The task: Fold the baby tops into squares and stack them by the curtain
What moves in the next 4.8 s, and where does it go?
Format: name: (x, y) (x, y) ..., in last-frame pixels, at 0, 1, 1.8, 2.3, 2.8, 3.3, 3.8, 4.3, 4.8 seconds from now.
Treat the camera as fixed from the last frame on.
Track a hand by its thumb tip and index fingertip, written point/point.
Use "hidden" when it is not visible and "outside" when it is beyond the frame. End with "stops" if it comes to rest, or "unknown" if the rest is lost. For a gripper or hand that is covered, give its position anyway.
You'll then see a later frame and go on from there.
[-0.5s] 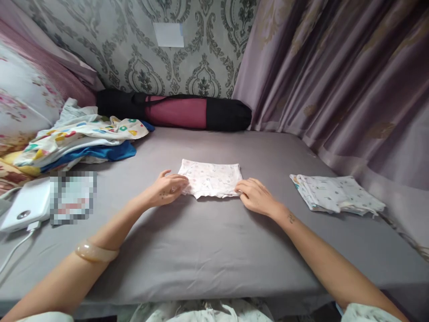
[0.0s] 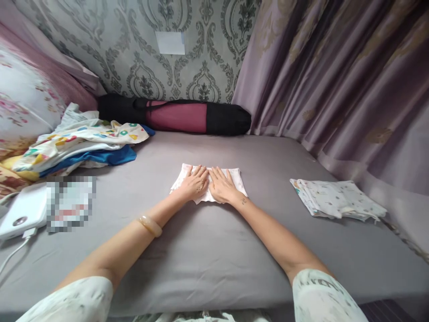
left hand: (208, 180)/(209, 171) (193, 180)/(190, 169) (204, 182)/(201, 172) (204, 185)/(202, 173) (208, 187)/(209, 176) (205, 179)/(204, 173) (196, 180)/(197, 174) (192, 179)/(192, 173) (187, 177)/(188, 172)
right hand: (211, 183)/(210, 170) (230, 180)/(233, 171) (218, 179)/(220, 170) (212, 180)/(213, 171) (212, 184)/(210, 173) (207, 180)/(207, 171) unknown

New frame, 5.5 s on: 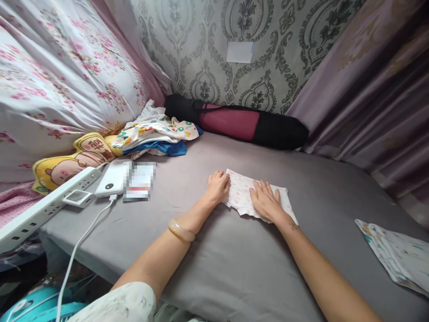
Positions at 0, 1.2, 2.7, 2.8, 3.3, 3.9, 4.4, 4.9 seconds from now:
left hand: (228, 181)/(231, 178) (221, 173)/(225, 169) (250, 192)/(249, 183) (250, 192)/(248, 183) (256, 209)/(251, 186) (252, 213)/(250, 187) (248, 193)/(242, 180) (229, 180)/(223, 175)
right hand: (251, 189)/(254, 181) (225, 180)/(228, 170) (256, 193)/(257, 183) (255, 192)/(256, 183) (266, 198)/(268, 188) (261, 208)/(265, 192) (270, 198)/(277, 189) (298, 202)/(290, 205)

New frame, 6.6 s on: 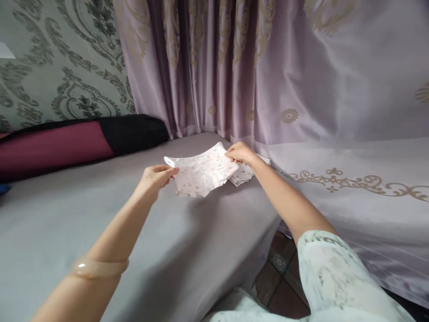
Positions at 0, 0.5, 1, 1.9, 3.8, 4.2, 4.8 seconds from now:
folded pale pink baby top: (203, 172) (242, 155) (246, 158) (248, 159) (191, 172) stops
left hand: (179, 170)/(176, 175) (223, 159)/(221, 163) (231, 163)/(230, 165) (232, 169)/(230, 172) (120, 208)/(124, 209) (119, 206)/(124, 207) outside

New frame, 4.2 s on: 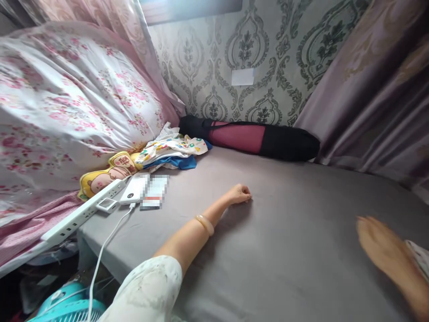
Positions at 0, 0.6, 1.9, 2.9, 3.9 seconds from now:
white baby shirt with colorful letters: (172, 148) (172, 148) (192, 143) (269, 171) (293, 204)
left hand: (250, 196)/(251, 199) (193, 157)/(194, 157) (191, 114)/(189, 108) (270, 147)/(265, 149) (265, 173)/(261, 181)
right hand: (341, 217)/(332, 210) (250, 208)/(251, 199) (251, 208)/(251, 198) (274, 195)/(270, 188) (335, 180)/(330, 184)

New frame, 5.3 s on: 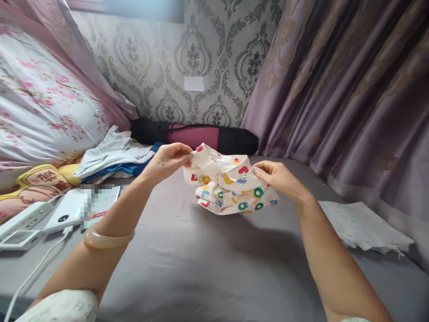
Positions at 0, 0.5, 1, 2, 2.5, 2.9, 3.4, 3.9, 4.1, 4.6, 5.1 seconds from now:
white baby shirt with colorful letters: (229, 182) (237, 167) (227, 135) (226, 133) (232, 141) (234, 145) (245, 130) hidden hidden (217, 222) (218, 214)
left hand: (195, 157)/(193, 155) (185, 134)/(186, 133) (187, 98)/(186, 103) (193, 93)/(193, 97) unknown
right hand: (252, 171)/(250, 172) (260, 144)/(262, 143) (267, 114)/(264, 120) (274, 104)/(271, 109) (274, 104)/(271, 107) (270, 113)/(267, 115) (288, 99)/(280, 100) (345, 87)/(319, 91) (292, 115)/(287, 118) (245, 172)/(243, 174) (243, 171)/(243, 173)

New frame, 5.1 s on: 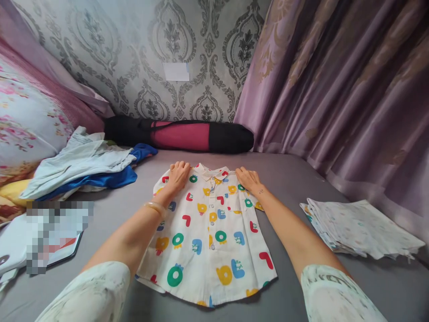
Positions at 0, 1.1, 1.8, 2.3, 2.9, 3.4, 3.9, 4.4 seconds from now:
left hand: (188, 169)/(189, 171) (165, 173)/(162, 176) (180, 170)/(181, 170) unknown
right hand: (238, 173)/(238, 175) (259, 177)/(258, 180) (247, 173)/(244, 172) (226, 170)/(225, 170) (227, 172)/(226, 170) (236, 174)/(233, 170) (250, 186)/(250, 179) (263, 225)/(268, 235)

